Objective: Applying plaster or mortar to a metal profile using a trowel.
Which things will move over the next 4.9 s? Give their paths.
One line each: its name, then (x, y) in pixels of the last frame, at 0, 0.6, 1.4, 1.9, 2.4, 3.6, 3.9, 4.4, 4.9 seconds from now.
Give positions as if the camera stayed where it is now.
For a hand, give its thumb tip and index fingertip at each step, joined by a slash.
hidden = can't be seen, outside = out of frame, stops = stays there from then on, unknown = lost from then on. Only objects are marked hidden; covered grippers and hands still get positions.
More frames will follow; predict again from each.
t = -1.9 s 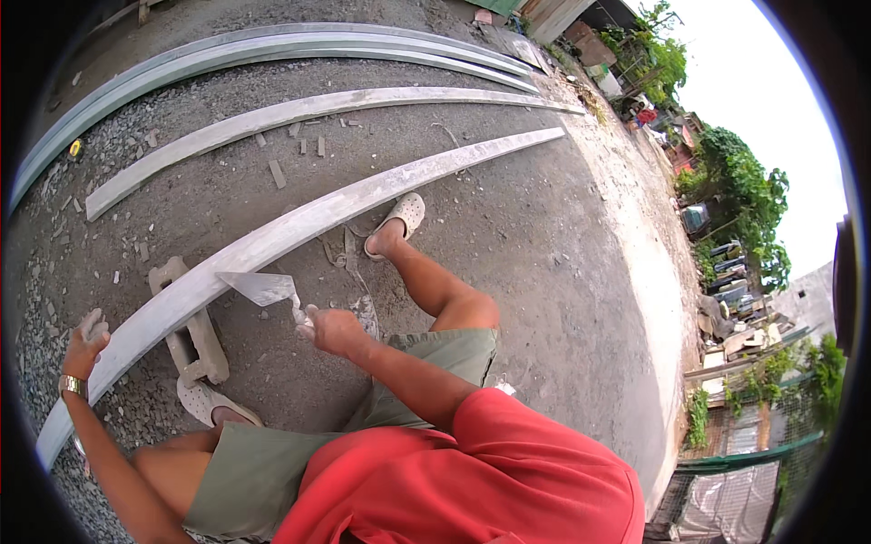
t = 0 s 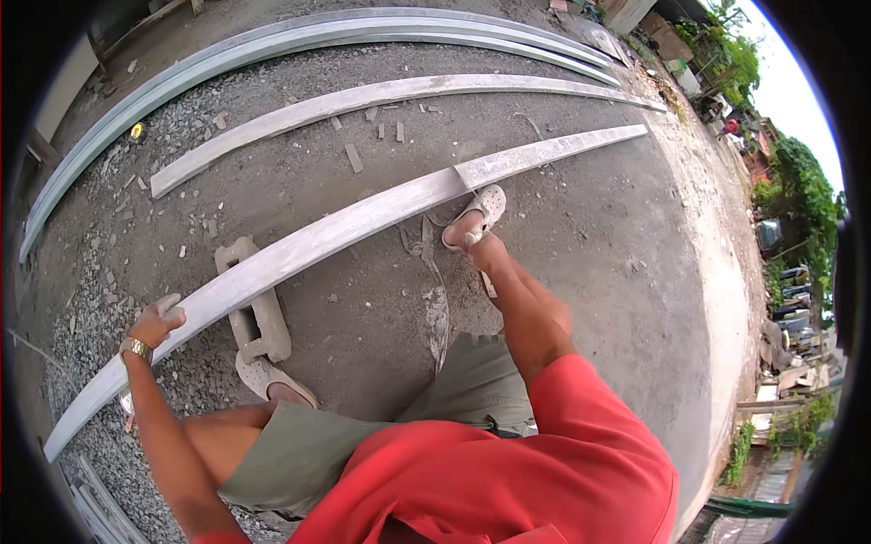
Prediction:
pointed steel trowel: (475, 204) (447, 214) (321, 280) (392, 234) (425, 245) (381, 249) (347, 264) (412, 236) (561, 210)
long plaster-coated metal profile: (320, 238) (320, 238) (320, 238) (320, 238) (320, 238) (320, 238) (320, 238) (320, 238) (372, 217)
left hand: (177, 317)/(169, 297) (176, 296)/(170, 273) (175, 305)/(167, 279) (174, 312)/(166, 288) (171, 305)/(165, 283) (167, 299)/(159, 282) (166, 312)/(158, 293) (160, 305)/(154, 286) (287, 264)/(271, 202)
right hand: (453, 239)/(461, 243) (456, 269)/(457, 259) (355, 317)/(373, 307) (405, 280)/(423, 275) (427, 295)/(445, 292) (403, 308)/(419, 302) (370, 307)/(391, 297) (433, 280)/(452, 278) (550, 251)/(553, 257)

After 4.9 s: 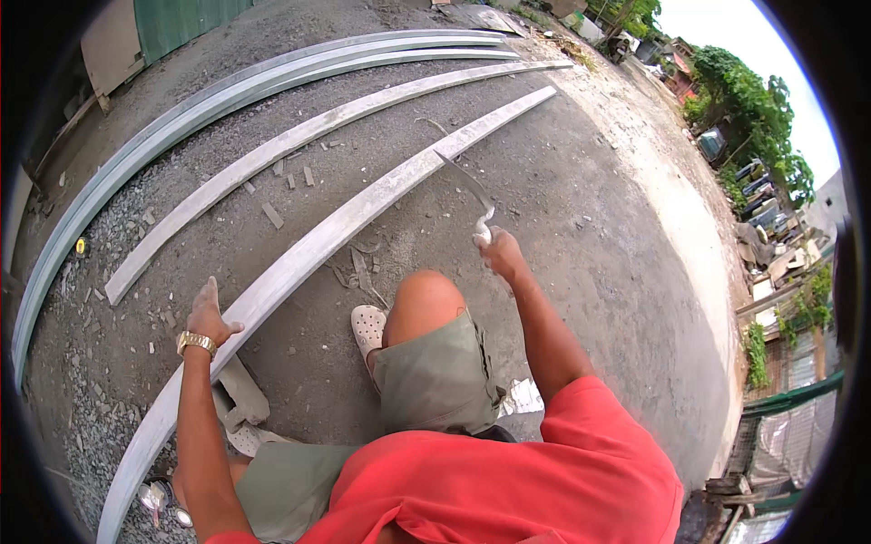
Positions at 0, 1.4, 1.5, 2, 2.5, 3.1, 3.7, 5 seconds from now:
pointed steel trowel: (478, 194) (378, 250) (362, 259) (368, 259) (424, 188) (380, 220) (417, 168) (431, 190)
long plaster-coated metal profile: (299, 261) (305, 293) (303, 293) (305, 293) (303, 302) stops
left hand: (238, 327)/(208, 275) (264, 358)/(252, 325) (263, 361)/(249, 327) (265, 359)/(252, 326) (269, 362)/(254, 327) (270, 355)/(258, 325) stops
right hand: (479, 238)/(485, 242) (406, 272)/(420, 273) (393, 282)/(407, 279) (400, 279)/(413, 276) (422, 224)/(433, 225) (388, 257)/(403, 257) (414, 201)/(419, 210) (407, 227)/(417, 233)

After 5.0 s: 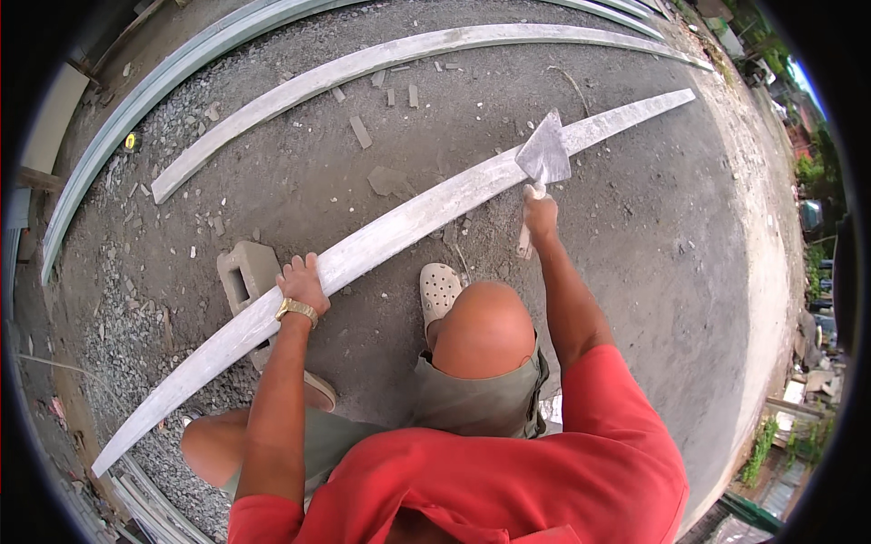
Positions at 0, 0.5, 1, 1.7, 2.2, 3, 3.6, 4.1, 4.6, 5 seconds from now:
pointed steel trowel: (543, 162) (504, 166) (444, 187) (489, 158) (477, 146) (495, 222) (475, 250) (552, 191) (462, 232) (467, 230)
long plaster-coated metal profile: (365, 249) (361, 249) (349, 254) (343, 259) (337, 265) (347, 257) stops
left hand: (312, 299)/(307, 266) (312, 299)/(308, 266) (311, 301)/(305, 263) (305, 313)/(290, 267) stops
right hand: (504, 195)/(513, 203) (493, 207)/(498, 219) (460, 229)/(469, 237) (488, 221)/(509, 212) (477, 212)/(496, 211) (506, 269)/(521, 269) (514, 280)/(529, 282) (542, 233)/(556, 245) (489, 270)/(508, 271) (498, 267)/(514, 270)

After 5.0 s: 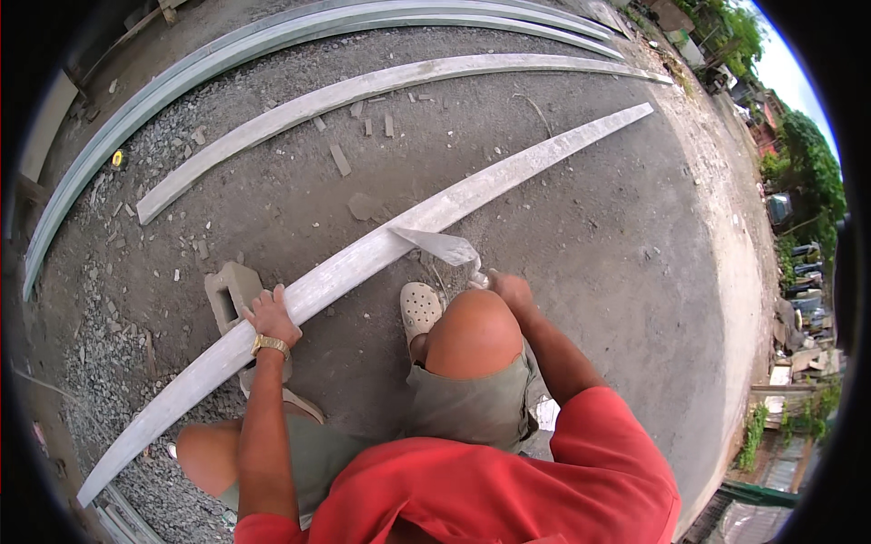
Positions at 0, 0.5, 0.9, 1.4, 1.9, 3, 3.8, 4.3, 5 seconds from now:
pointed steel trowel: (450, 249) (505, 203) (532, 183) (454, 208) (447, 201) (463, 186) (488, 173) (518, 179) (487, 180)
right hand: (481, 282)/(495, 285) (498, 245)/(500, 252) (513, 214)/(512, 223) (463, 250)/(476, 252) (461, 241)/(475, 242) (466, 232)/(478, 236) (478, 220)/(492, 224) (501, 217)/(513, 225) (489, 229)/(502, 233)

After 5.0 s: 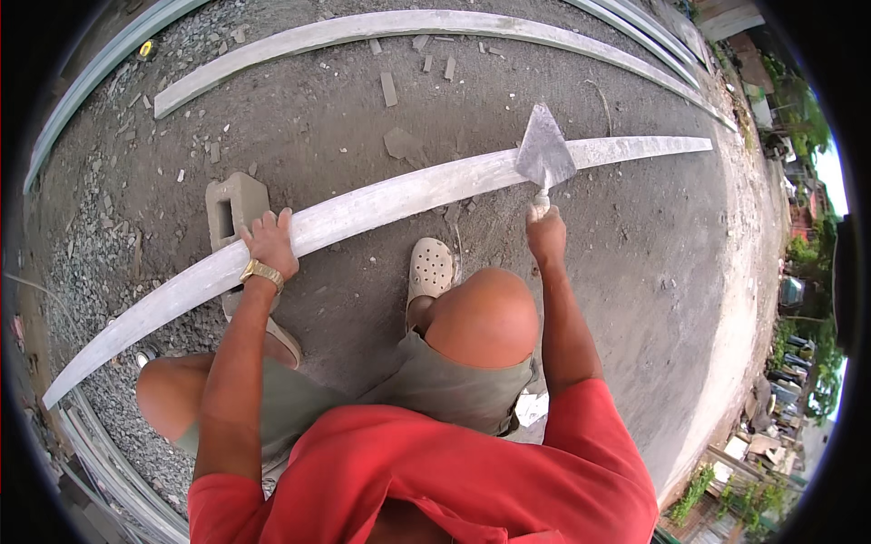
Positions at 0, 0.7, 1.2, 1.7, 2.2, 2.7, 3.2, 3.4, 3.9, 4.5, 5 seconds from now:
pointed steel trowel: (544, 159) (470, 169) (497, 176) (469, 172) (537, 158) (569, 160) (571, 162) (494, 155) (493, 155) (546, 111) (447, 178)
long plaster-coated metal profile: (343, 216) (341, 218) (346, 217) (343, 217) (356, 211) (355, 211) (349, 213) (337, 221) (341, 219) (331, 221) (303, 234)
left hand: (282, 256)/(286, 213) (283, 260)/(283, 212) (281, 260)/(283, 213) (281, 263)/(280, 213) (285, 264)/(282, 213) (287, 255)/(289, 211) (290, 251)/(293, 207) (283, 256)/(286, 214) (285, 257)/(288, 214) (276, 269)/(270, 203) (175, 275)/(162, 222)
right hand: (530, 209)/(541, 217) (484, 230)/(498, 232) (493, 229)/(505, 233) (473, 239)/(486, 240) (518, 207)/(526, 215) (542, 195)/(545, 208) (535, 196)/(544, 208) (498, 208)/(513, 216) (499, 211)/(511, 216) (542, 162)/(548, 176) (448, 228)/(465, 231)

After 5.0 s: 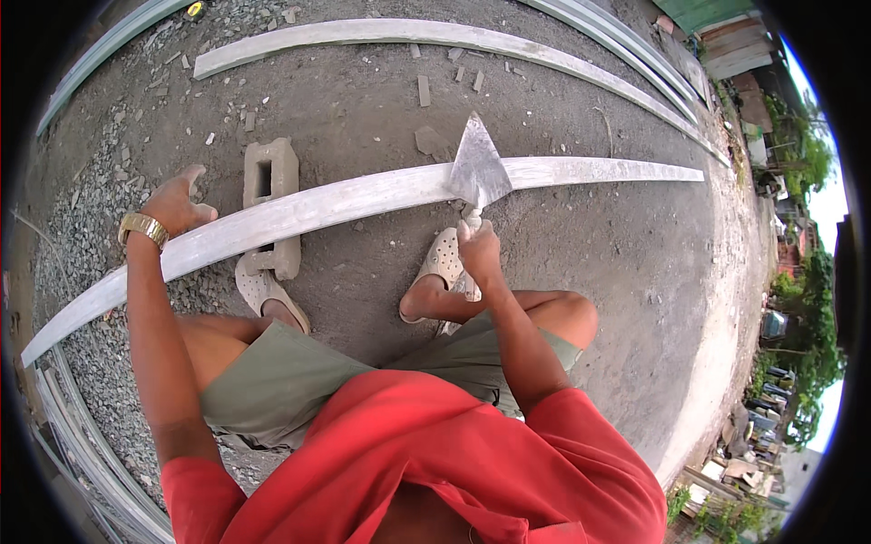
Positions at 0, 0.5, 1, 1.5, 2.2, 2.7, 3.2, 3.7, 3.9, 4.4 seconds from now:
pointed steel trowel: (476, 174) (471, 184) (467, 176) (477, 181) (549, 180) (504, 166) (485, 161) (439, 160) (533, 165) (524, 161)
left hand: (210, 219)/(204, 167) (239, 199)/(235, 150) (251, 184)/(251, 140) (232, 186)/(231, 140) (246, 179)/(246, 129) (243, 183)/(242, 135) (242, 183)/(240, 136) (265, 167)/(265, 119) (259, 164)/(258, 117) (237, 177)/(233, 131)
right hand: (473, 219)/(486, 224) (463, 231)/(471, 237) (455, 225)/(466, 231) (462, 226)/(472, 232) (518, 202)/(518, 214) (484, 207)/(489, 215) (475, 208)/(486, 215) (440, 214)/(455, 218) (502, 196)/(507, 207) (499, 195)/(511, 202)

